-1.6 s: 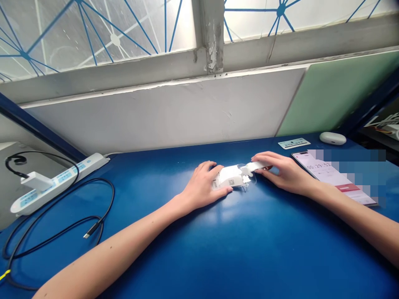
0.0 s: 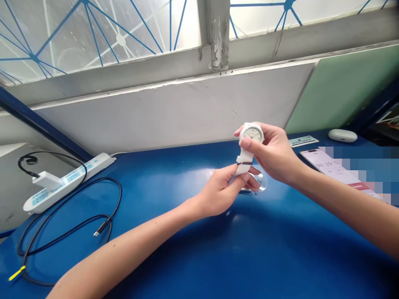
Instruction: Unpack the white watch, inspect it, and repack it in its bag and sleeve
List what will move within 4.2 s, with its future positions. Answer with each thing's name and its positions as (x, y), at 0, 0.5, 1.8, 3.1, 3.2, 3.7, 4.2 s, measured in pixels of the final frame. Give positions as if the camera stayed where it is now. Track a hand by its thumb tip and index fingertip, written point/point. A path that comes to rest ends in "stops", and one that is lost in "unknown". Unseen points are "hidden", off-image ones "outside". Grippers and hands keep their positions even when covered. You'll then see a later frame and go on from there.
white watch: (249, 145) (238, 160) stops
left hand: (252, 173)/(260, 180) (249, 161)/(260, 178) (242, 173)/(255, 183) (245, 174)/(257, 176) (249, 177)/(260, 179) (252, 182)/(261, 183) (250, 179)/(257, 181)
right hand: (237, 141)/(238, 142) (233, 137)/(222, 141) (241, 139)/(218, 142) (228, 155)/(219, 149) (227, 156)/(218, 152) (229, 151)/(219, 147) (241, 130)/(221, 145)

